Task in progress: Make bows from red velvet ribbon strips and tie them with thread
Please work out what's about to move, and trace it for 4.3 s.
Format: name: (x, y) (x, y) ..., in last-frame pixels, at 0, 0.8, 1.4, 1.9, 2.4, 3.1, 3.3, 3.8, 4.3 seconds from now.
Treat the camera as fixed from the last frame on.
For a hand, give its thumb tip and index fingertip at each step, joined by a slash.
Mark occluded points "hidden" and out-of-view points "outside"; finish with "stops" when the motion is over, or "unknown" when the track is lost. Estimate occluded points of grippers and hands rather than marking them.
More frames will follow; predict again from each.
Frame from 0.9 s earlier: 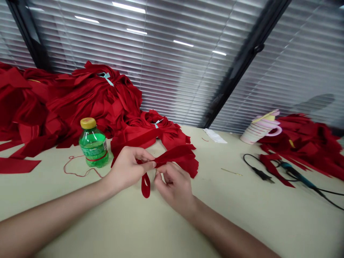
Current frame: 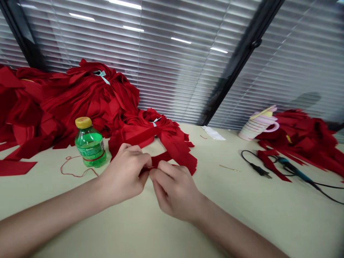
red velvet ribbon bow piece: (150, 169) (156, 172) (151, 162) (154, 162) (151, 177) (149, 156) (158, 161) (157, 159) (156, 159)
left hand: (144, 169)/(149, 172) (157, 175)/(159, 173) (145, 164)/(150, 163) (155, 166)/(154, 165) (143, 177)/(147, 182) (146, 156)/(147, 160) (152, 164)/(155, 168) (157, 157)/(155, 158) (157, 159)/(155, 161)
right hand: (159, 179)/(152, 183) (158, 169)/(159, 176) (157, 175)/(155, 184) (155, 166)/(162, 181) (154, 177)/(150, 182) (152, 192)/(151, 199) (167, 160)/(163, 152) (158, 161)/(157, 162) (158, 162)/(156, 161)

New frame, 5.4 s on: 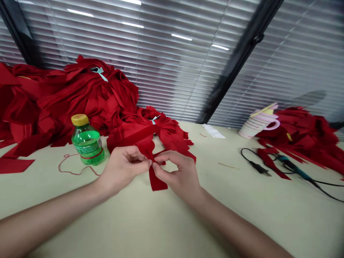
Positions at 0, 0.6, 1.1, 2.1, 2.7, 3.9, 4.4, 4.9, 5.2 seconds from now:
red velvet ribbon bow piece: (152, 162) (150, 162) (152, 161) (153, 157) (153, 161) (136, 166) (143, 169) (143, 165) (143, 166)
left hand: (152, 162)/(144, 166) (149, 163)/(147, 165) (151, 162)/(150, 168) (154, 156)/(151, 159) (145, 145)/(143, 149) (106, 173)/(116, 163) (131, 190)/(144, 175) (127, 180)/(142, 169) (134, 183)/(141, 171)
right hand: (157, 163)/(154, 165) (152, 163)/(154, 164) (154, 163)/(156, 160) (153, 159)/(152, 156) (151, 166)/(155, 169) (160, 165)/(154, 165) (157, 172)/(151, 176) (161, 168)/(152, 171) (151, 169)/(146, 167)

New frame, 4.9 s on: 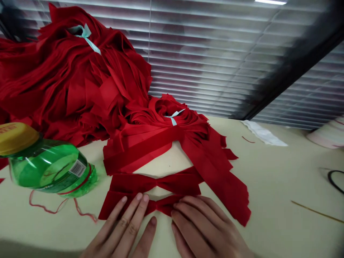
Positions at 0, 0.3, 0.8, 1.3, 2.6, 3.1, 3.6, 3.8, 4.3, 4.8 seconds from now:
red velvet ribbon bow piece: (156, 206) (155, 206) (157, 214) (157, 217) (158, 216) (158, 224) (150, 227) (150, 228) (156, 227) (156, 226)
left hand: (126, 239)/(154, 214) (138, 245)/(152, 215) (147, 243)/(155, 218) (143, 254)/(153, 233) (129, 255)/(149, 223) (136, 246)/(135, 232) (126, 221)/(136, 231) (116, 224)/(134, 228) (100, 222)/(105, 234) unknown
right hand: (191, 221)/(172, 220) (172, 225)/(161, 211) (177, 227)/(160, 218) (182, 227)/(163, 223) (174, 229)/(163, 219) (183, 227)/(167, 220) (163, 232)/(154, 228) (162, 229)/(154, 228) (164, 232)/(155, 230) (182, 221)/(172, 227)

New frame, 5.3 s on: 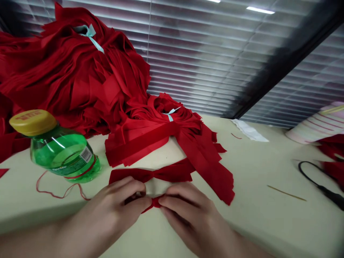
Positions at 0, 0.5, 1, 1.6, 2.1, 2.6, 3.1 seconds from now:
red velvet ribbon bow piece: (155, 203) (147, 213) (152, 239) (157, 225) (158, 232) (160, 241) (157, 230)
left hand: (137, 206)/(153, 206) (145, 214)/(148, 214) outside/(154, 244) (160, 233)/(159, 232) (154, 236)/(159, 237) (151, 243)/(156, 242) (159, 226)/(165, 228)
right hand: (167, 205)/(158, 206) (170, 227)/(171, 239) (156, 252)/(153, 234) (157, 227)/(161, 218) (161, 238)/(157, 230) (164, 251)/(152, 236) (158, 237)/(160, 230)

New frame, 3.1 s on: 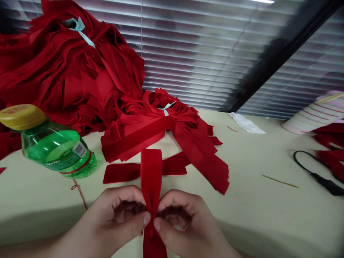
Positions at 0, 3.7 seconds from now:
red velvet ribbon bow piece: (152, 219) (145, 190)
left hand: (154, 214)/(159, 216) (113, 234)/(146, 209)
right hand: (153, 225)/(155, 218) (166, 205)/(154, 197)

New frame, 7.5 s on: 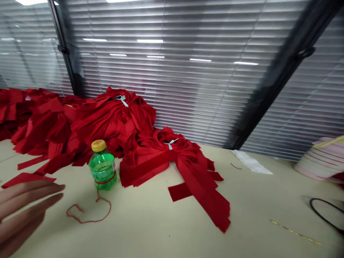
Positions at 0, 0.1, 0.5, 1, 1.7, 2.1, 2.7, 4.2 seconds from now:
long red velvet ribbon strip: (171, 156) (171, 156) (171, 157) (189, 152) (197, 150) (294, 127) (218, 172) (170, 254)

